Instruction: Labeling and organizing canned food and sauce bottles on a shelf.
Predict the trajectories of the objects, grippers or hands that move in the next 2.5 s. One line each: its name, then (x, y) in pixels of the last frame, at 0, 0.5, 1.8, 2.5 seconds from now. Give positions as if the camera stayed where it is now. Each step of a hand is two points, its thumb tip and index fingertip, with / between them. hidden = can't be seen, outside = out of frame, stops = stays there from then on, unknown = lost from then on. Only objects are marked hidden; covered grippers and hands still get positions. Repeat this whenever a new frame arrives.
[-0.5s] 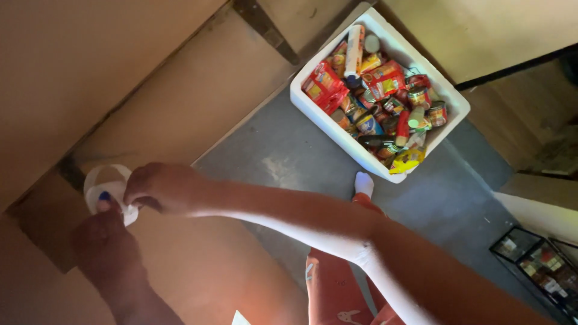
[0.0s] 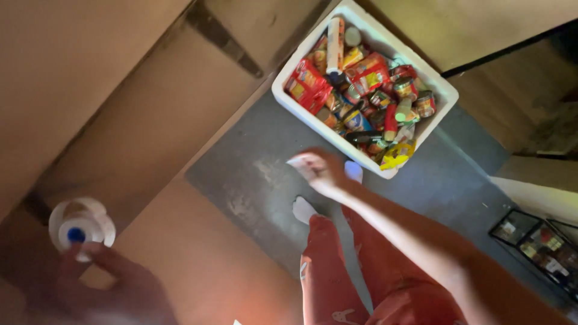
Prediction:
red food can with blue band and pull-tab lid: (425, 104) (413, 95) (435, 320) hidden
left hand: (106, 240)/(100, 240) (332, 135)/(328, 125) (439, 304)/(363, 179) outside
right hand: (298, 164)/(295, 161) (388, 104)/(390, 101) (460, 224)/(441, 206) unknown

